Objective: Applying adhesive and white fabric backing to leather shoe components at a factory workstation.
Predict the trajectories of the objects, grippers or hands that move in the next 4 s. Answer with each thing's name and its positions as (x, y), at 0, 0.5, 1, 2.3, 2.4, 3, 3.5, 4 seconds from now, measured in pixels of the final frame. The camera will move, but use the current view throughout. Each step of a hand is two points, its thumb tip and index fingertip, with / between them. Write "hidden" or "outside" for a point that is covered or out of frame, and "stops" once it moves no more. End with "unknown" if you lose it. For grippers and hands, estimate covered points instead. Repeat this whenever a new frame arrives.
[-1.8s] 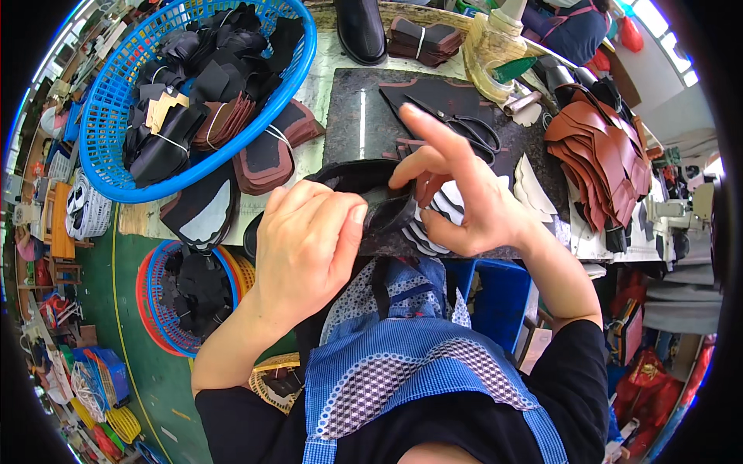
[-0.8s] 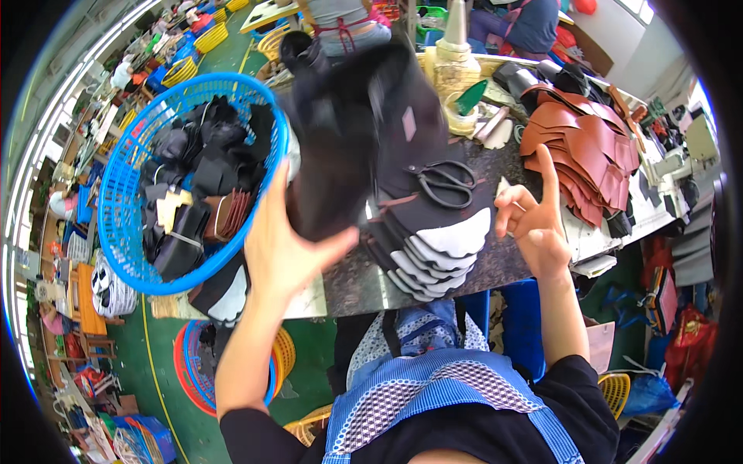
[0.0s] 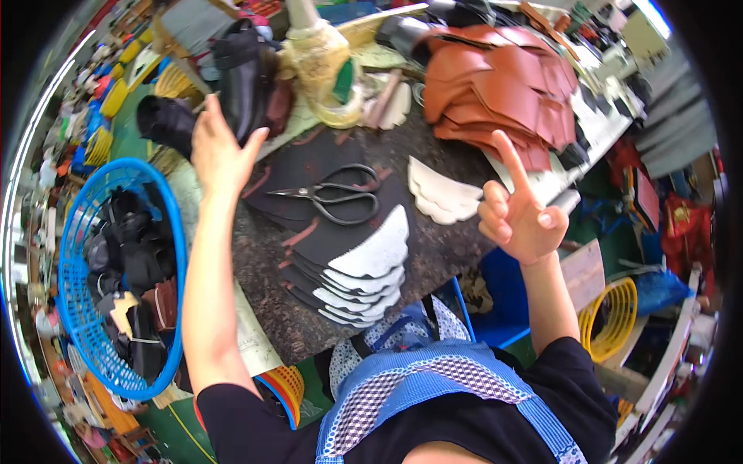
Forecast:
black scissors: (331, 194) (331, 194) (331, 194) (331, 194) (331, 194) (331, 194) (346, 191) (257, 208)
white scalloped fabric piece: hidden hidden hidden hidden hidden (454, 193) (494, 182) (479, 168)
left hand: (257, 131)/(205, 99) (309, 291)/(287, 248) (384, 351)/(383, 337) (425, 232)/(426, 188) (422, 230)/(421, 186) (374, 296)/(368, 254) (340, 206)/(350, 191) (253, 218)/(266, 202)
right hand: (552, 221)/(490, 138) (570, 321)/(559, 250) (545, 315)/(525, 256) (445, 233)/(448, 188) (456, 237)/(455, 194) (474, 218)/(474, 201) (530, 166)/(509, 166) (513, 170)/(494, 156)

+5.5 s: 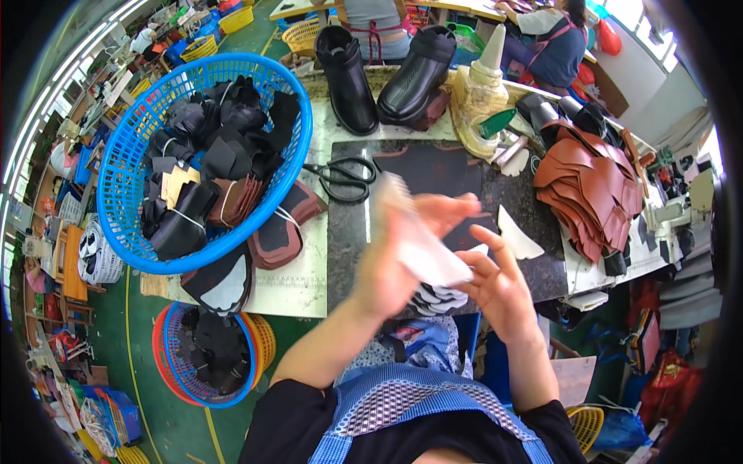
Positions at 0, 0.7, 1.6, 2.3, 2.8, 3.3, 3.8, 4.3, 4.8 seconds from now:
white scalloped fabric piece: (420, 241) hidden (538, 221) (538, 221) (538, 221) (538, 214) (555, 245) (484, 262) (477, 309)
black leather shoe panel: (430, 169) (430, 169) (430, 169) (430, 169) (430, 169) (430, 169) (456, 181) (448, 230) (448, 230)
left hand: (374, 209)/(437, 197) (526, 238)/(530, 217) (466, 199)/(493, 167) (441, 189)/(475, 177) (474, 300)/(463, 325) (443, 267)/(453, 243) (435, 185)/(449, 169) (476, 254)/(472, 252) (472, 295)/(467, 296)
right hand: (493, 272)/(478, 230) (472, 307)/(457, 284) (487, 317)/(472, 254) (511, 239)/(510, 200) (492, 342)/(483, 330) (537, 241)/(544, 231) (554, 251)/(558, 242) (501, 273)/(489, 266) (485, 302)/(479, 301)

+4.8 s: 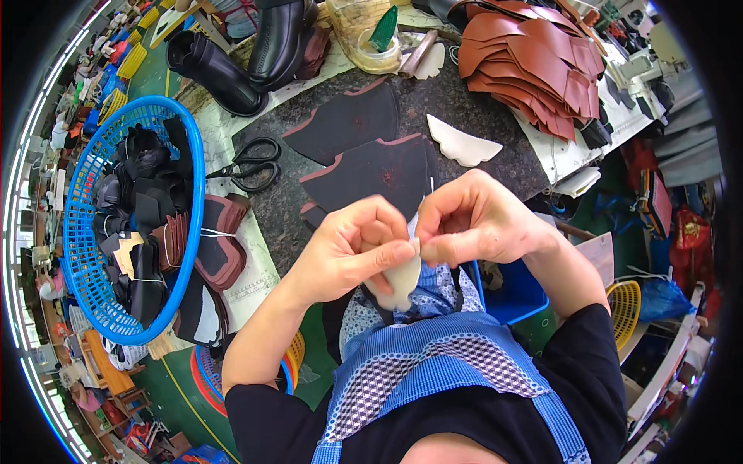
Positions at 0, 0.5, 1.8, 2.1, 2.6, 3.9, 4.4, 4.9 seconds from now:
white scalloped fabric piece: (402, 273) (415, 232) (382, 210) (394, 218) (378, 234) hidden hidden hidden
white scalloped fabric piece: hidden hidden hidden hidden hidden (420, 126) (442, 207) (449, 229)
black leather shoe panel: (346, 122) (346, 122) (346, 122) (346, 122) (354, 125) (381, 199) stops
left hand: (408, 245)/(407, 244) (404, 240)/(415, 245) (362, 214)/(342, 190) (380, 258)/(367, 210) (338, 164)/(342, 134) (472, 177)/(500, 137) (446, 188)/(438, 190) (432, 238)/(448, 229)
right hand: (428, 247)/(422, 247) (436, 183)/(411, 203) (411, 201)/(435, 198) (413, 212)/(437, 206) (432, 215)/(438, 208) (484, 136)/(485, 130) (467, 184)/(461, 180) (463, 188)/(450, 196)

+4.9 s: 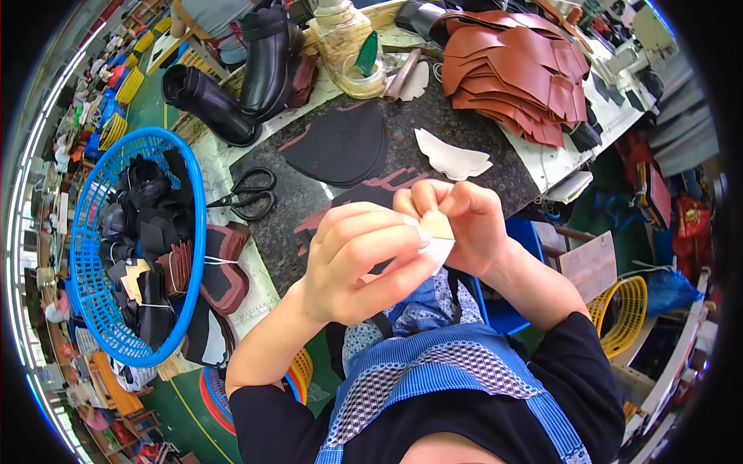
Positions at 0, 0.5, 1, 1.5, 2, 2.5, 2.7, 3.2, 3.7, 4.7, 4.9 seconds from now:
white scalloped fabric piece: (434, 252) (445, 289) (349, 299) (364, 328) (338, 332) (395, 255) (396, 260) (386, 260) (386, 260) hidden hidden
white scalloped fabric piece: hidden hidden hidden hidden hidden hidden hidden (442, 156) (444, 146) (435, 272) (405, 246)
black leather shoe panel: (339, 144) (339, 144) (339, 144) (339, 144) (339, 144) (339, 144) (339, 144) (346, 146) (358, 162) (370, 218) (370, 218)
tan backing paper: (437, 225) (455, 219) hidden hidden hidden hidden hidden hidden hidden hidden hidden
left hand: (418, 262)/(429, 254) (442, 377)/(417, 359) (276, 222)/(307, 273) (294, 248)/(316, 308) (278, 309)/(332, 315) (369, 266)/(349, 235) (370, 265)/(361, 265) (337, 186)/(337, 152) (351, 227)/(360, 207) (424, 271)/(434, 243) (406, 260)/(414, 262)
right hand: (444, 213)/(431, 222) (482, 157)/(465, 171) (489, 263)/(484, 242) (405, 311)/(396, 307) (511, 286)/(514, 273) (422, 257)/(432, 245) (419, 253)/(434, 240) (459, 178)/(465, 167) (473, 157)/(481, 152) (440, 249)/(429, 257) (432, 221)/(406, 226)

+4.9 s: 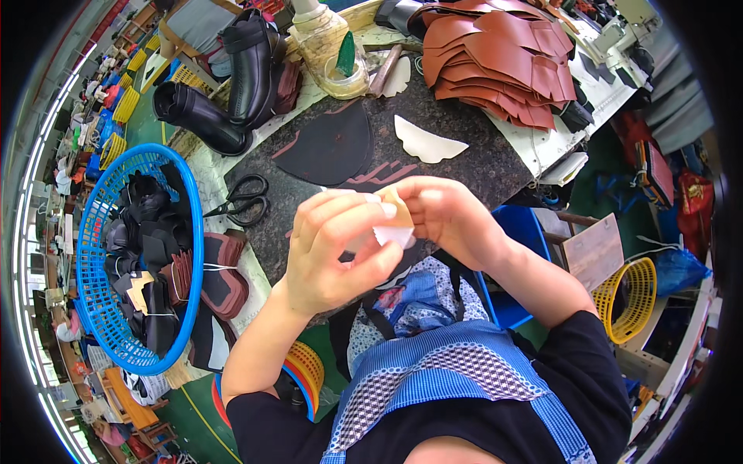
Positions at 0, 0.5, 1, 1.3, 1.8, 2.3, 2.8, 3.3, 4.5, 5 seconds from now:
white scalloped fabric piece: (392, 235) (441, 225) (377, 301) (372, 305) (390, 247) (389, 249) (379, 254) hidden hidden hidden
white scalloped fabric piece: hidden hidden hidden hidden hidden hidden (424, 133) (425, 128) (305, 220) (393, 310)
black leather shoe panel: (327, 145) (327, 145) (327, 145) (327, 145) (327, 145) (327, 145) (337, 138) (361, 218) (355, 212) (355, 212)
tan backing paper: (396, 210) (455, 187) (520, 202) hidden hidden hidden hidden hidden hidden hidden
left hand: (392, 249)/(397, 249) (427, 227)/(446, 212) (333, 293)/(365, 294) (332, 273)/(359, 285) (359, 254)/(337, 223) (353, 266)/(354, 259) (332, 175)/(334, 156) (378, 277)/(375, 250) (388, 228)/(364, 204) (397, 280)/(397, 264)
right hand: (414, 206)/(387, 214) (451, 203)/(436, 204) (530, 175)/(522, 177) (481, 277)/(472, 267) (411, 241)/(424, 228) (408, 231)/(437, 220) (437, 149)/(449, 133) (430, 128)/(442, 136) (399, 213)/(392, 210) (418, 264)/(438, 261)

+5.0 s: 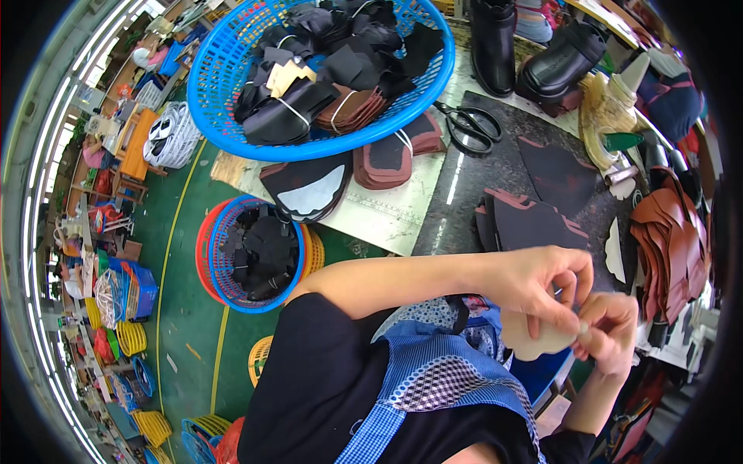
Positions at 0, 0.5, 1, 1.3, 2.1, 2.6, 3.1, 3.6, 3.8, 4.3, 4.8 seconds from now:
white scalloped fabric piece: (536, 333) (568, 299) (542, 289) (519, 335) (532, 272) (532, 272) hidden hidden hidden hidden hidden
white scalloped fabric piece: (614, 249) (614, 249) (614, 249) (614, 249) (613, 251) (634, 264) (573, 246) (556, 341) (575, 303) (558, 324) (515, 336)
black leather shoe panel: (560, 174) (560, 174) (560, 174) (560, 174) (564, 179) (602, 197) (565, 245) stops
tan backing paper: hidden hidden hidden hidden hidden hidden hidden hidden (599, 292) (622, 319) hidden
left hand: (578, 322)/(572, 309) (554, 313)/(563, 317) (560, 207)/(544, 259) (501, 326)/(529, 263) (533, 190)/(554, 175) (542, 197)/(579, 190) (594, 248)/(585, 242) (577, 309)/(600, 279) (567, 297)/(592, 305) (584, 299)/(547, 295) (506, 329)/(536, 271)
right hand: (580, 323)/(584, 332) (583, 273)/(566, 273) (593, 354)/(597, 351) (534, 344)/(532, 338) (612, 271)/(624, 269) (620, 282)/(633, 282) (606, 259)/(626, 220) (581, 315)/(571, 322) (609, 285)/(595, 288) (640, 311)/(633, 305) (532, 349)/(528, 338)

